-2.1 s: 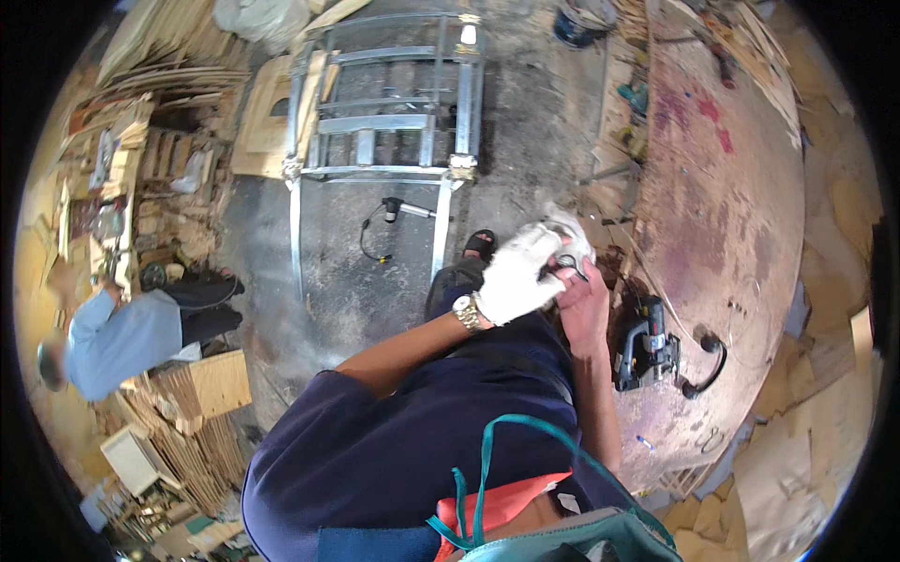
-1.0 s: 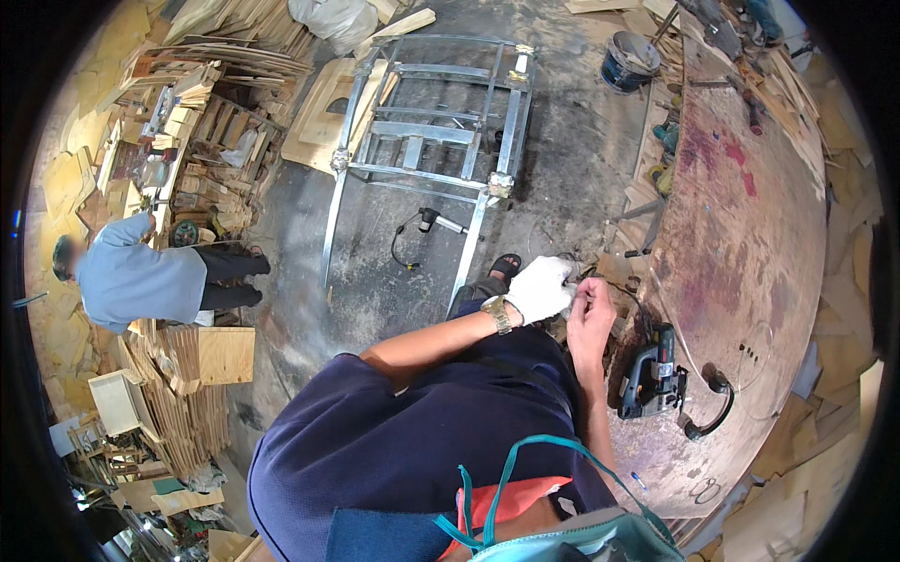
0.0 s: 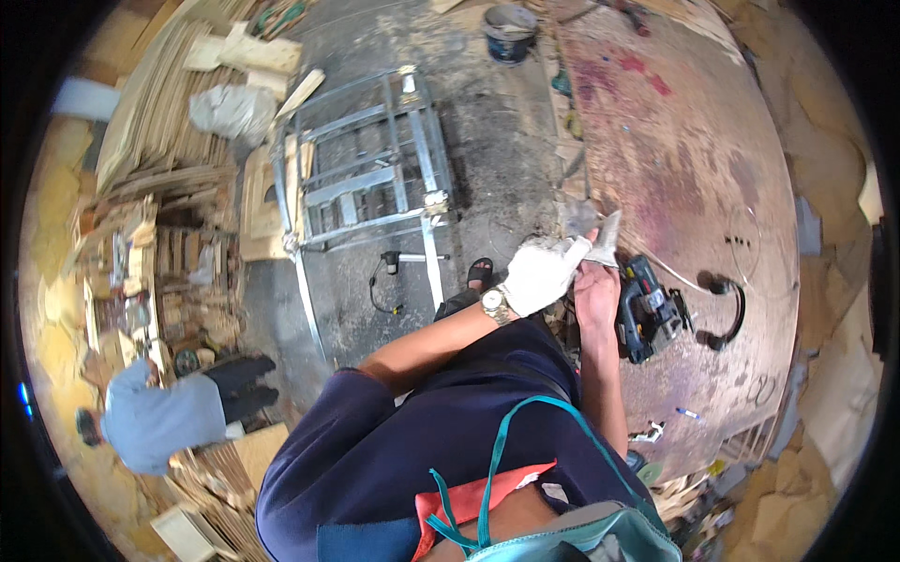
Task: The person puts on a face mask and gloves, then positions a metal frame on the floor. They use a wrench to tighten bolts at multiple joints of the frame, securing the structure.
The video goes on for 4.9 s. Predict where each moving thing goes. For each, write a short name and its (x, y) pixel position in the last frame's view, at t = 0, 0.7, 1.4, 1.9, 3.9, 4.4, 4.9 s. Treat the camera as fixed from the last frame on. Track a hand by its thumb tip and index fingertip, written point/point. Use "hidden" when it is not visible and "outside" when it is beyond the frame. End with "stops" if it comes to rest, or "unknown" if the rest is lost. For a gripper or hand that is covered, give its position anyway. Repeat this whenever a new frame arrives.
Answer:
left hand: (569, 273)/(593, 233) (583, 348)/(604, 341) (622, 365)/(636, 355) (644, 368)/(666, 362) unknown
right hand: (585, 256)/(588, 237) (654, 281)/(642, 250) (707, 336)/(697, 294) (703, 359)/(708, 355) unknown

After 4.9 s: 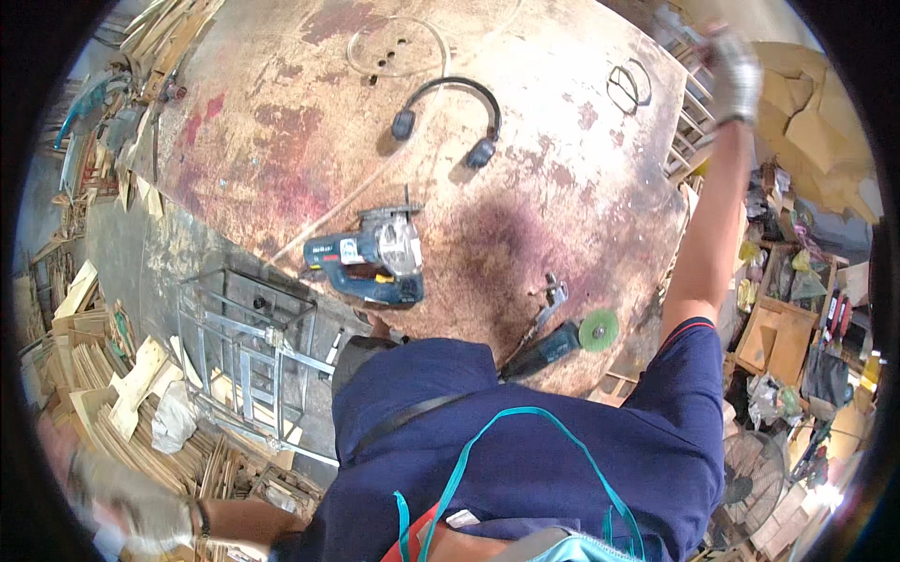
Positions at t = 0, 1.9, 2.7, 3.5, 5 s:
right hand: (711, 39)/(705, 41) (100, 494)/(102, 496) (48, 389)/(55, 409) (73, 274)/(87, 265) (122, 337)/(123, 344)

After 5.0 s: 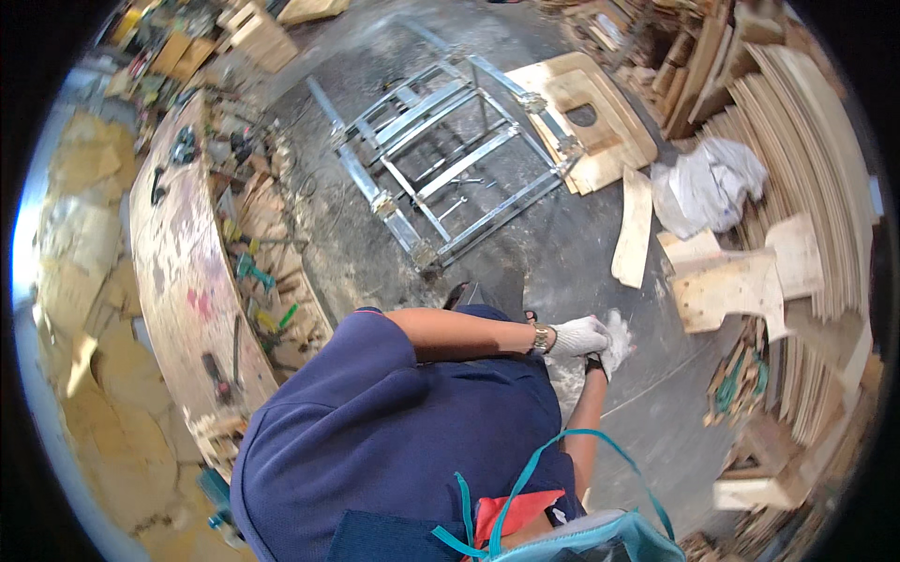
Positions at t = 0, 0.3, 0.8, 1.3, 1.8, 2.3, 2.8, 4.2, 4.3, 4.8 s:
left hand: (600, 352)/(603, 352) (600, 300)/(605, 284) (630, 229)/(634, 222) (594, 168)/(589, 166) (608, 180)/(592, 175) (524, 218)/(493, 222) (465, 240)/(441, 244) (405, 186)/(382, 174) stops
right hand: (588, 318)/(611, 315) (566, 270)/(581, 255) (592, 210)/(605, 206) (625, 195)/(628, 189) (633, 172)/(637, 170) (605, 200)/(615, 201) (566, 212)/(571, 207) (472, 91)/(485, 99) stops

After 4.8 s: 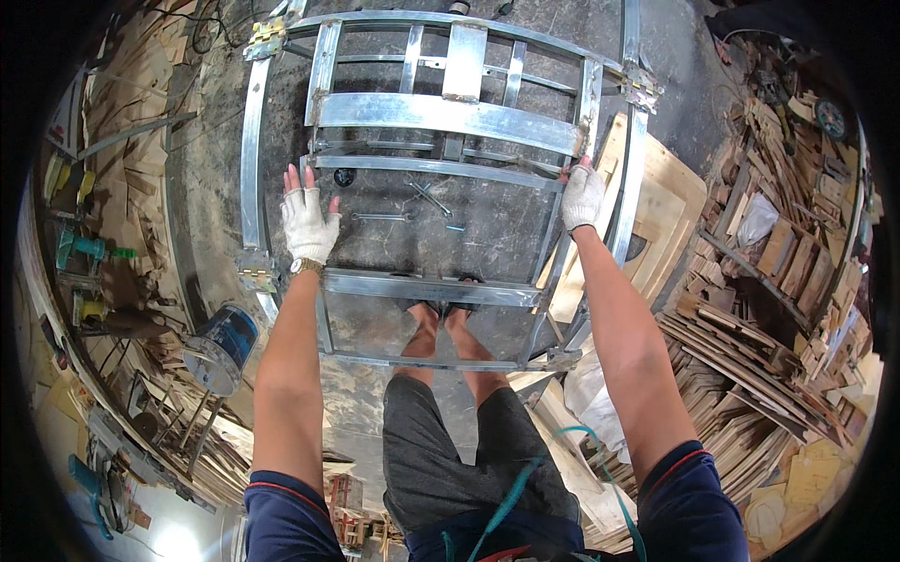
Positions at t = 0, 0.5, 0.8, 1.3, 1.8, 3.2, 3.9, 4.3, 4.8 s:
left hand: (331, 198)/(305, 166) (335, 199)/(309, 165) (332, 201)/(309, 166) (327, 207)/(311, 167) (324, 210)/(308, 167) (324, 201)/(313, 154) (307, 188)/(296, 148) (303, 165)/(274, 135) (307, 188)/(278, 157)
right hand: (583, 155)/(566, 172) (577, 152)/(576, 171) (577, 153)/(588, 166) (577, 153)/(610, 154) (592, 159)/(574, 181) (574, 140)/(579, 156) (595, 130)/(584, 142) (599, 114)/(582, 119) (590, 130)/(580, 137)

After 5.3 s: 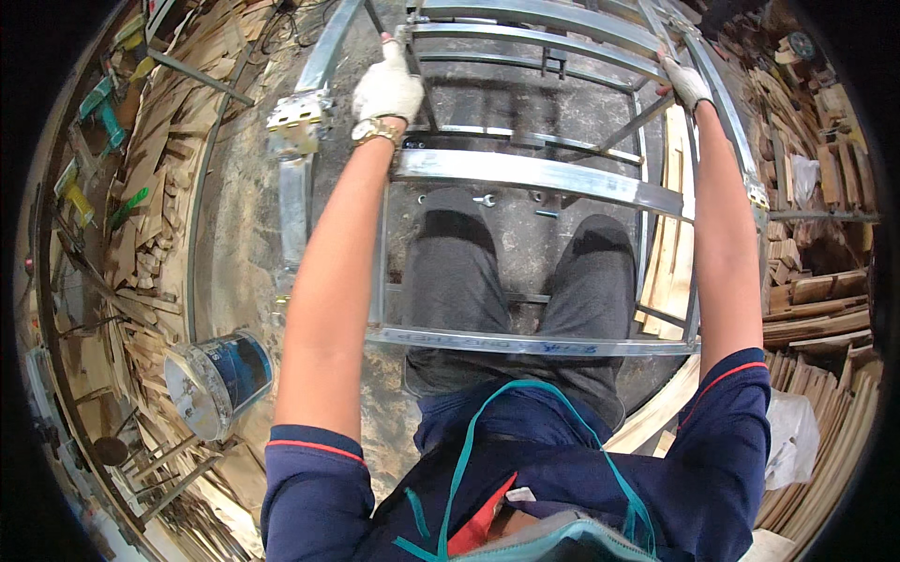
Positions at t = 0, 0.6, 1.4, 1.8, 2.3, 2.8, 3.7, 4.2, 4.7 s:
left hand: (412, 79)/(382, 37) (407, 77)/(376, 44) (392, 71)/(376, 50) (391, 73)/(371, 51) (392, 77)/(374, 49) (394, 74)/(376, 51) stops
right hand: (653, 51)/(659, 72) (675, 51)/(673, 78) (651, 52)/(667, 71) (656, 57)/(666, 80) (665, 63)/(670, 77) stops

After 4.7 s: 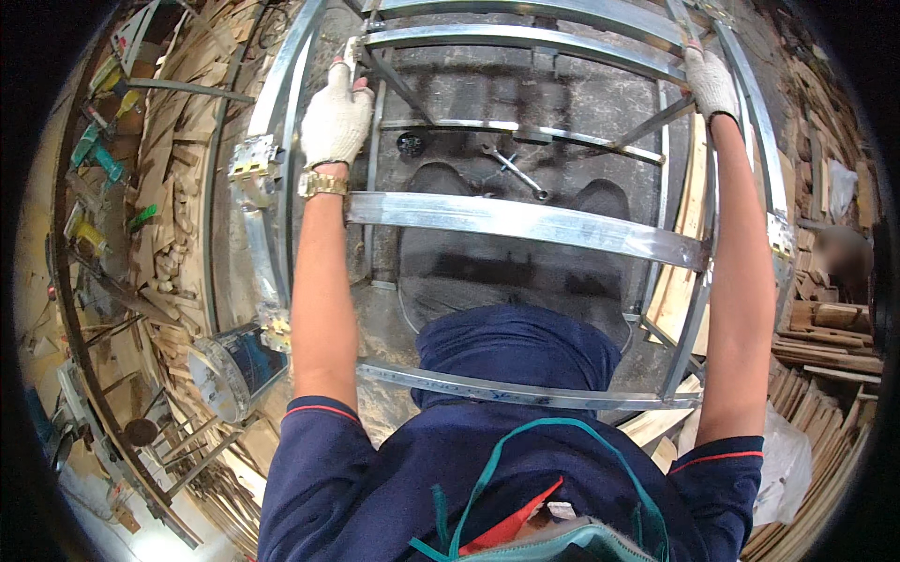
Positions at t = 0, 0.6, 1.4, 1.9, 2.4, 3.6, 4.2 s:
left hand: (358, 89)/(341, 64) (362, 77)/(347, 63) (437, 55)/(419, 19) (576, 7)/outside outside (655, 58)/(636, 41) (642, 45)/(629, 17)
right hand: (683, 39)/(687, 62) (697, 36)/(689, 64) (735, 57)/(691, 54) (691, 45)/(670, 53) (688, 45)/(669, 53) (699, 58)/(678, 62) (681, 56)/(666, 67)

